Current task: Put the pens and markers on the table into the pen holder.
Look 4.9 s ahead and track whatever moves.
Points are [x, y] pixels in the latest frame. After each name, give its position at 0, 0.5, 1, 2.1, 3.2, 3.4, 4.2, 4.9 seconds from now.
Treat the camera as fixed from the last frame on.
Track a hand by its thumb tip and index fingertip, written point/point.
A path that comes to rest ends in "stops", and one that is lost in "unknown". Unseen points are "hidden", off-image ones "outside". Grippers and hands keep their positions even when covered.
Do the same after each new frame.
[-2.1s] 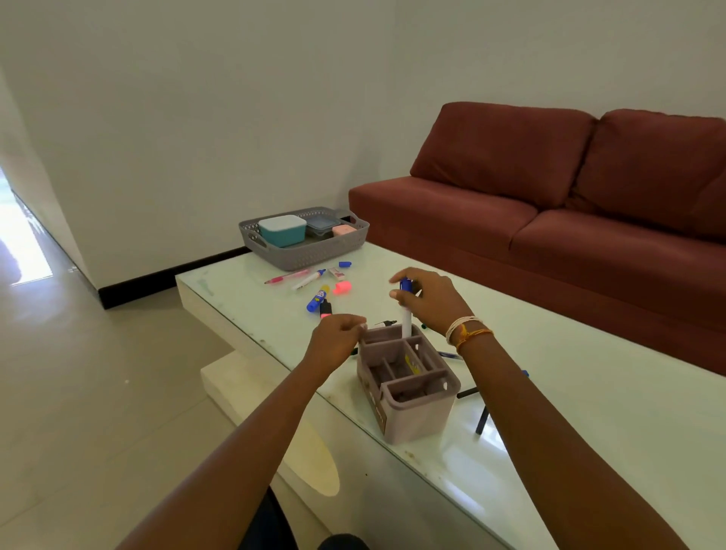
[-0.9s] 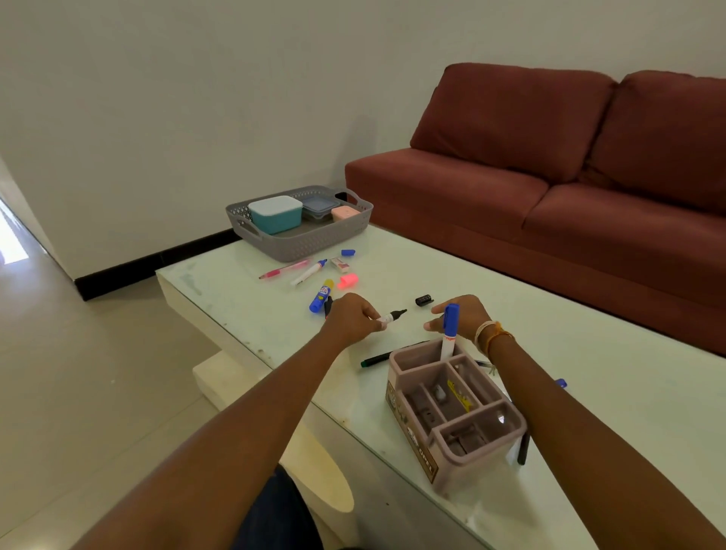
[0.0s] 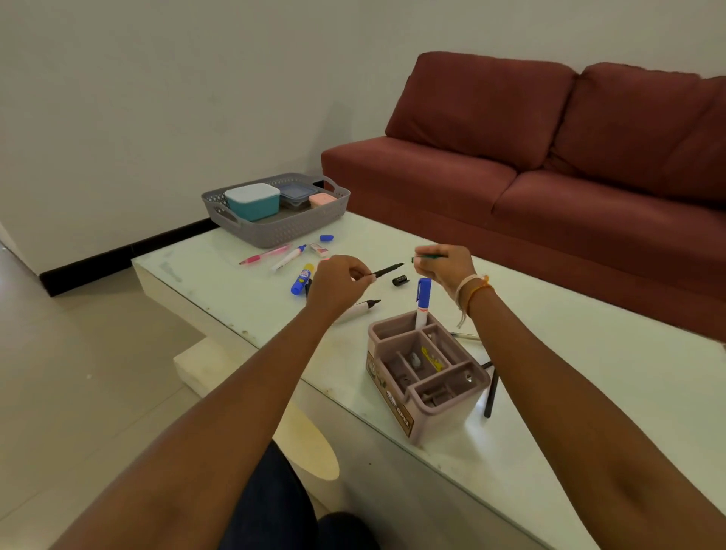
pinkish-beige pen holder: [425, 376] [425, 376] [425, 376] [425, 377] [439, 334] [454, 284] [461, 276] [461, 276]
thin black pen with green tip: [374, 274] [387, 262] [407, 260] [420, 271] [434, 243] stops
green pen cap: [428, 256] [432, 249] [433, 251] [431, 225] [430, 239] stops
white marker with black tip: [355, 311] [355, 311] [355, 311] [355, 311] [355, 311] [355, 311] [368, 284] [366, 272]
black marker cap: [399, 280] [399, 280] [399, 280] [399, 280] [399, 280] [399, 280] [399, 280] [394, 263]
left hand: [373, 273]/[369, 272] [383, 261]/[380, 257] [409, 257]/[408, 253] [396, 290]/[419, 325] [390, 300]/[410, 306] [389, 288]/[403, 290] [376, 310]/[371, 302] [381, 285]/[373, 280]
right hand: [417, 264]/[416, 254] [432, 255]/[424, 243] [436, 254]/[425, 248] [422, 221]/[420, 217] [456, 301]/[454, 306] [473, 263]/[473, 269] [457, 224]/[455, 225] [401, 256]/[397, 259]

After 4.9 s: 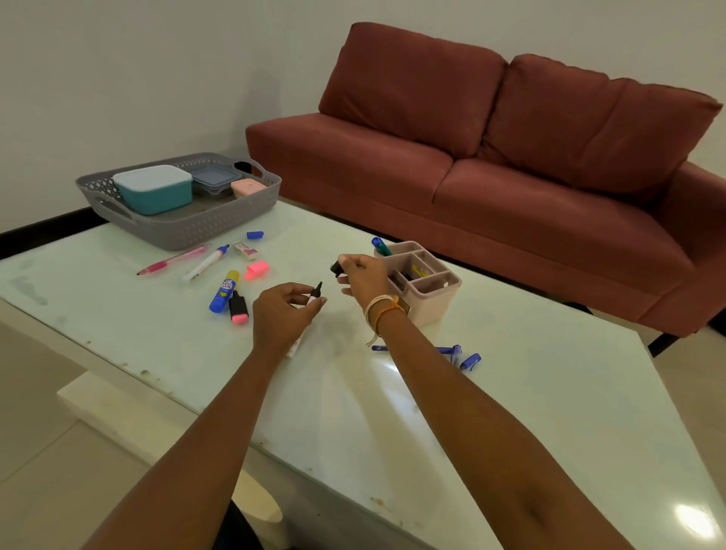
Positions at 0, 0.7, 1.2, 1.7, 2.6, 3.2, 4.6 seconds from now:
white marker with black tip: [304, 319] [296, 306] [307, 296] [310, 294] [304, 293] [396, 269] [416, 286]
black marker cap: [337, 269] [310, 286] [317, 279] [320, 277] [310, 272] [410, 220] [415, 270]
left hand: [323, 296]/[313, 290] [310, 293]/[297, 287] [315, 285]/[315, 315] [316, 292]/[316, 309] [305, 287]/[309, 312] [346, 316]/[333, 308] [262, 286]/[269, 277]
right hand: [345, 260]/[340, 262] [310, 282]/[309, 276] [321, 267]/[321, 259] [323, 272]/[318, 263] [310, 281]/[305, 265] [410, 238]/[406, 215] [326, 270]/[308, 268]

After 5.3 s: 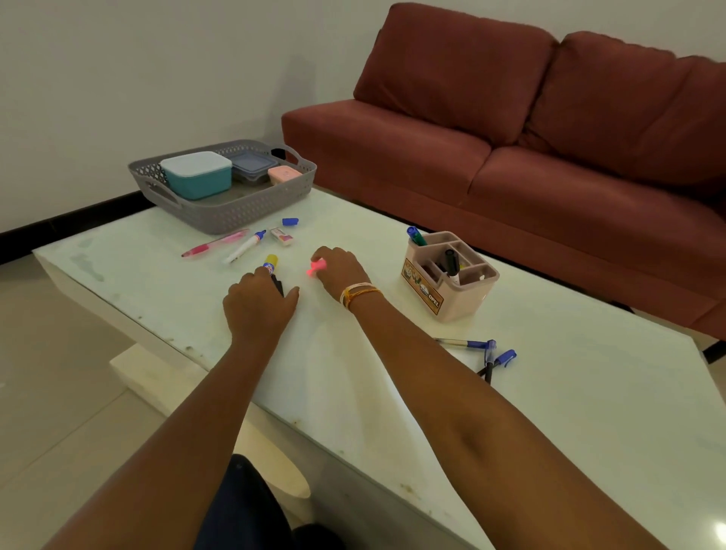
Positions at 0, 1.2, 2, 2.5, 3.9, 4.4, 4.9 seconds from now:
black and pink highlighter: [278, 286] [345, 296] [339, 295] [428, 234] [477, 272] [477, 272] hidden
pink highlighter cap: [318, 266] [366, 292] [362, 285] [450, 213] [478, 267] [478, 267] hidden
pair of black pens with blue caps: [491, 365] [491, 365] [491, 365] [491, 365] [484, 392] [504, 377] [467, 299]
left hand: [292, 286]/[264, 290] [350, 305]/[348, 291] [355, 302]/[344, 283] [385, 327]/[372, 287] [457, 359]/[435, 362] [478, 388]/[464, 375] [442, 308]/[438, 299]
right hand: [316, 274]/[318, 264] [371, 294]/[356, 285] [355, 288]/[355, 274] [441, 219]/[445, 199] [476, 356]/[493, 362] [499, 353]/[511, 364] [485, 277]/[482, 279]

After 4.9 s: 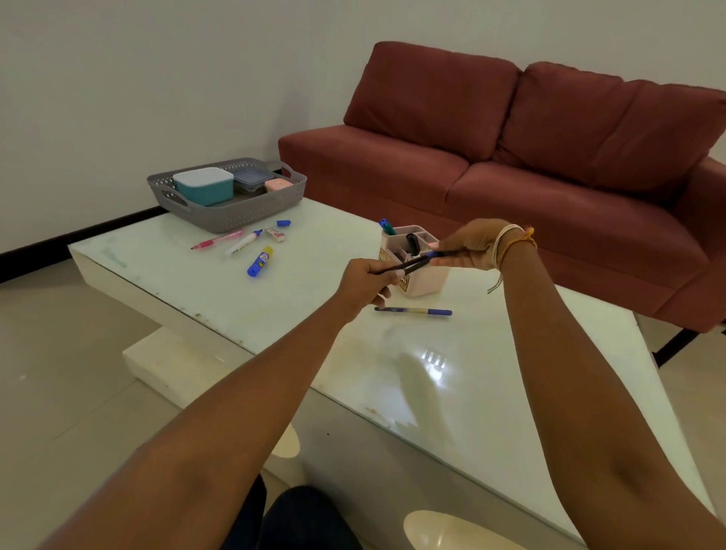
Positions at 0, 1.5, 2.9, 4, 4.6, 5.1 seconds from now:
pair of black pens with blue caps: [415, 262] [418, 233] [343, 212] stops
blue and gold pen: [414, 311] [414, 311] [421, 234] hidden [357, 218] [357, 218]
blue and yellow glue stick: [260, 262] [260, 262] [260, 262] [271, 256] [347, 199] [382, 214]
left hand: [401, 275]/[400, 271] [383, 289]/[378, 285] [362, 302]/[355, 290] [263, 262]/[260, 259] [329, 211]/[327, 203] [357, 260]/[338, 235]
right hand: [434, 250]/[432, 252] [414, 221]/[427, 236] [426, 237]/[434, 239] [369, 211]/[373, 197] [354, 188]/[354, 186] [381, 208]/[385, 201]

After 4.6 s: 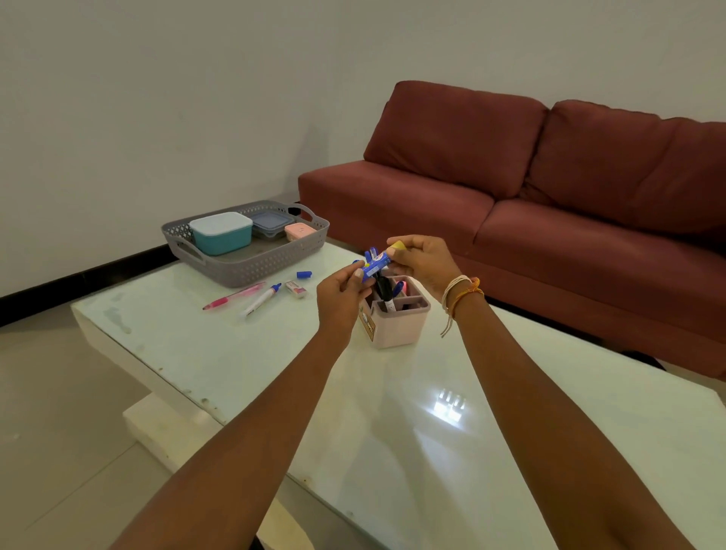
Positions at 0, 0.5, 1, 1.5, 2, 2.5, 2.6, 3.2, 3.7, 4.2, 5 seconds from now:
blue and yellow glue stick: [381, 262] [419, 276] [414, 288] stops
small white eraser in sleeve: [296, 289] [296, 289] [296, 289] [296, 289] [300, 299] [370, 232] [383, 249] [396, 310] stops
white marker with blue tip: [262, 299] [262, 299] [262, 299] [262, 299] [267, 294] [272, 304] [272, 304] [272, 304] [313, 296] [280, 277] [307, 306]
blue marker cap: [304, 274] [304, 274] [304, 274] [304, 274] [304, 274] [304, 274] [304, 274] [304, 274] [304, 274] [299, 274] [342, 312]
left hand: [360, 274]/[357, 264] [389, 328]/[367, 296] [378, 337]/[361, 307] [260, 321]/[253, 305] [271, 317]/[269, 305] [337, 337]/[335, 312] [365, 342]/[358, 309] [379, 355]/[379, 317] [344, 310]/[314, 305] [289, 303]/[277, 302] [282, 314]/[287, 320]
right hand: [390, 250]/[388, 245] [417, 268]/[421, 259] [421, 246]/[415, 250] [309, 278]/[311, 274] [298, 304]/[311, 290] [366, 251]/[363, 228] [382, 265]/[374, 245] [398, 281]/[378, 282] [351, 257]/[337, 256] [309, 267]/[311, 254] [344, 312]/[342, 302]

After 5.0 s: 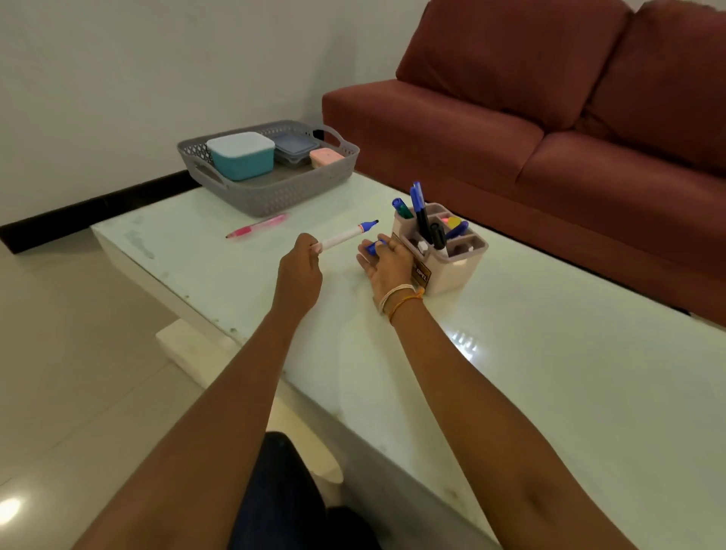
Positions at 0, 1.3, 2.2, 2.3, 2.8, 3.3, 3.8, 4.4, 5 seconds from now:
white marker with blue tip: [343, 237] [349, 252] [469, 268] [501, 246] [503, 231] [498, 237] [492, 242] stops
blue marker cap: [372, 248] [374, 241] [505, 246] [545, 229] [520, 197] [512, 211] [504, 225] stops
pink pen: [255, 227] [255, 227] [255, 227] [255, 227] [255, 227] [255, 227] [255, 227] [278, 229] [373, 241]
left hand: [311, 247]/[315, 253] [314, 259]/[326, 264] [361, 299]/[353, 280] [359, 298]/[354, 279] [357, 298]/[353, 280] [343, 291]/[345, 280] [248, 253]/[244, 220] [281, 244]/[261, 240] [352, 254]/[363, 263]
right hand: [376, 248]/[374, 237] [377, 240]/[375, 233] [485, 246]/[489, 238] [530, 224]/[539, 216] [505, 204]/[511, 192] [480, 155]/[455, 165] [335, 251]/[327, 251] [349, 263]/[334, 262] [365, 251]/[362, 245]

